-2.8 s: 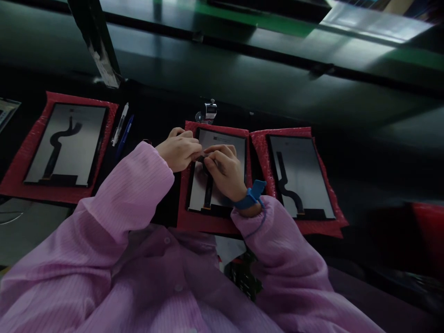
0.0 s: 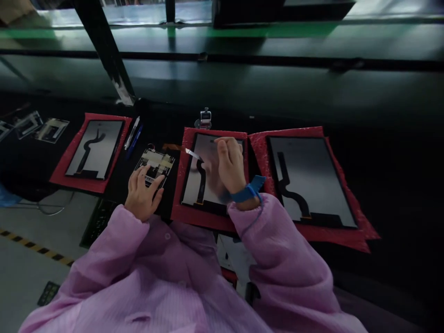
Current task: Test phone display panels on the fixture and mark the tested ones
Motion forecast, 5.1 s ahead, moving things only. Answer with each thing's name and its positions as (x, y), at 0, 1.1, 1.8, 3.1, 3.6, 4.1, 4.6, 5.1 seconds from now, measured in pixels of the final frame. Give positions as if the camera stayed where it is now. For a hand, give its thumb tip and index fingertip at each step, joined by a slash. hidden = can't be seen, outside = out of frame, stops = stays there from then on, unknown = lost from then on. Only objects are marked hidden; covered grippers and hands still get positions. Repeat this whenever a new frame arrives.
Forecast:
display panel with flex cable: (213, 173) (215, 172) (167, 163) (193, 150) (197, 154) (199, 157) (198, 162) (198, 158)
clear protective film: hidden hidden hidden hidden hidden hidden (193, 156) (186, 207)
left hand: (161, 188)/(162, 177) (193, 206)/(192, 189) (162, 139)/(173, 133) (152, 150)/(172, 159) (153, 153)/(177, 149) (150, 162)/(173, 159) (150, 156)/(173, 151) unknown
right hand: (223, 141)/(213, 146) (228, 203)/(241, 193) (183, 189)/(184, 171) (175, 191)/(241, 148) (169, 163)/(167, 151) (213, 169)/(223, 147) (248, 140)/(245, 147) (221, 250)/(221, 266)

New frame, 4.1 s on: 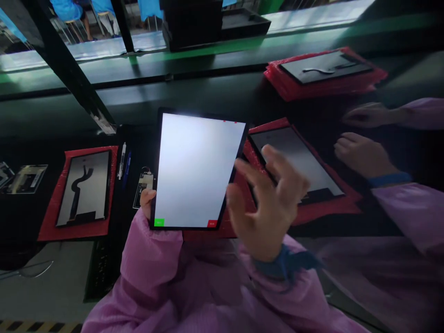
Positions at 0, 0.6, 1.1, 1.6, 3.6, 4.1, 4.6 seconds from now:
display panel with flex cable: (198, 170) (199, 176) (198, 172) (197, 168) (197, 171) (200, 174) (205, 180)
clear protective film: hidden (201, 174) (209, 227) (196, 189) (225, 196) (217, 170) hidden
right hand: (225, 182)/(230, 160) (251, 149)/(248, 155) (263, 266)/(274, 286) (243, 203)/(246, 210) (259, 145)/(272, 154) (227, 142)/(229, 130) (235, 149)/(222, 128)

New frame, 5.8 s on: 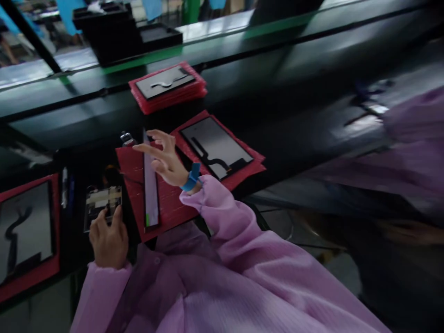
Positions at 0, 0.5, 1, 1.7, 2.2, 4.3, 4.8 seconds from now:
display panel with flex cable: (151, 180) (181, 176) (164, 182) (162, 187) (162, 187) (159, 188) (9, 245)
red bubble wrap sleeve: (156, 190) (156, 190) (156, 190) (156, 190) (156, 190) (155, 186) (12, 248)
left hand: (120, 219)/(119, 206) (141, 226)/(142, 209) (139, 229)/(140, 213) (127, 185)/(129, 192) (132, 189)/(133, 194) (137, 211)/(136, 196) outside
right hand: (145, 160)/(132, 149) (192, 170)/(188, 151) (174, 175)/(173, 159) (134, 187)/(135, 191) (137, 192)/(137, 195) (179, 126)/(174, 138) (135, 157)/(134, 133)

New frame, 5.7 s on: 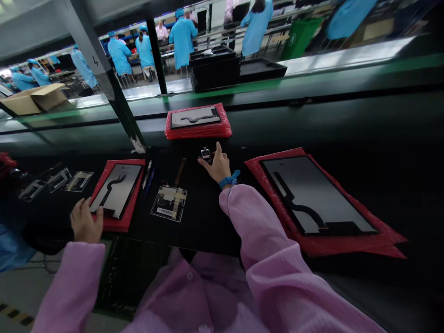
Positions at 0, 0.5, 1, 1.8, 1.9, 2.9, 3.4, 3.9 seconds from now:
display panel: (316, 195) (316, 195) (314, 189) (235, 206) (234, 206) (238, 206) stops
red bubble wrap sleeve: (317, 200) (317, 200) (313, 194) (228, 207) (227, 207) (234, 206) stops
left hand: (102, 206)/(94, 199) (219, 239)/(222, 221) (234, 235)/(236, 224) (217, 221)/(210, 211) (216, 222)/(210, 209) (211, 233)/(217, 228) (212, 234)/(219, 229) (213, 233)/(222, 232)
right hand: (200, 160)/(217, 141) (216, 196)/(220, 178) (313, 237)/(309, 239) (233, 254)/(237, 239) (235, 249)/(237, 238) (227, 233)/(225, 233) (228, 234)/(226, 238) (230, 216)/(226, 217)

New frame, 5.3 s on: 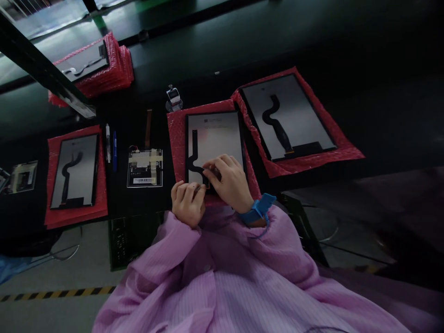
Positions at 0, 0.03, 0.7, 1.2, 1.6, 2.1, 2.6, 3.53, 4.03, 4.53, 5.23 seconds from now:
black curved flex cable: (192, 164) (192, 164) (195, 160) (195, 157) (194, 158) (192, 156) (193, 160) (220, 175) (205, 190) (212, 140) (217, 148)
left hand: (200, 189)/(207, 187) (200, 189)/(207, 188) (205, 195)/(210, 198) (205, 194)/(211, 197) (207, 195)/(212, 197) (205, 198)/(214, 197) (205, 194)/(213, 192) (203, 183)/(204, 196) (187, 183)/(183, 195) (189, 180)/(191, 181) (204, 192)/(206, 189)
right hand: (206, 168)/(203, 168) (206, 168)/(203, 168) (216, 192)/(211, 189) (213, 186)/(213, 186) (214, 187)/(213, 189) (208, 177)/(205, 166) (207, 171)/(207, 175) (213, 182)/(218, 193) (249, 174)/(231, 206) (223, 165)/(224, 158) (209, 164)/(214, 162)

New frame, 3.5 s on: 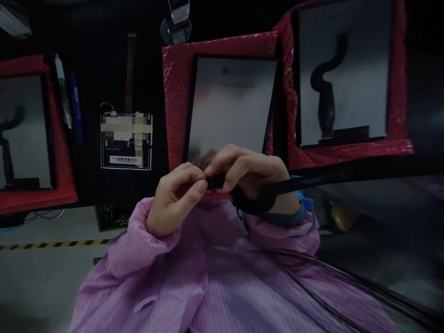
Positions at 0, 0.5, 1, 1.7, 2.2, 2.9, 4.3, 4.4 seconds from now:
black curved flex cable: (262, 199) (220, 214) (251, 116) (248, 129) (247, 127) (248, 128) (243, 139) (232, 118)
left hand: (208, 180)/(205, 196) (183, 178)/(176, 193) (185, 170)/(188, 170) (201, 181)/(204, 176) (200, 181)/(204, 175) (200, 180)/(204, 175) (203, 184)/(208, 177) (203, 185)/(209, 177)
right hand: (227, 184)/(227, 193) (291, 181)/(238, 209) (243, 154)/(243, 141) (214, 145)/(222, 143) (211, 153)/(216, 147) (209, 153)/(215, 148) (210, 157)/(211, 153) (214, 157)/(215, 146)

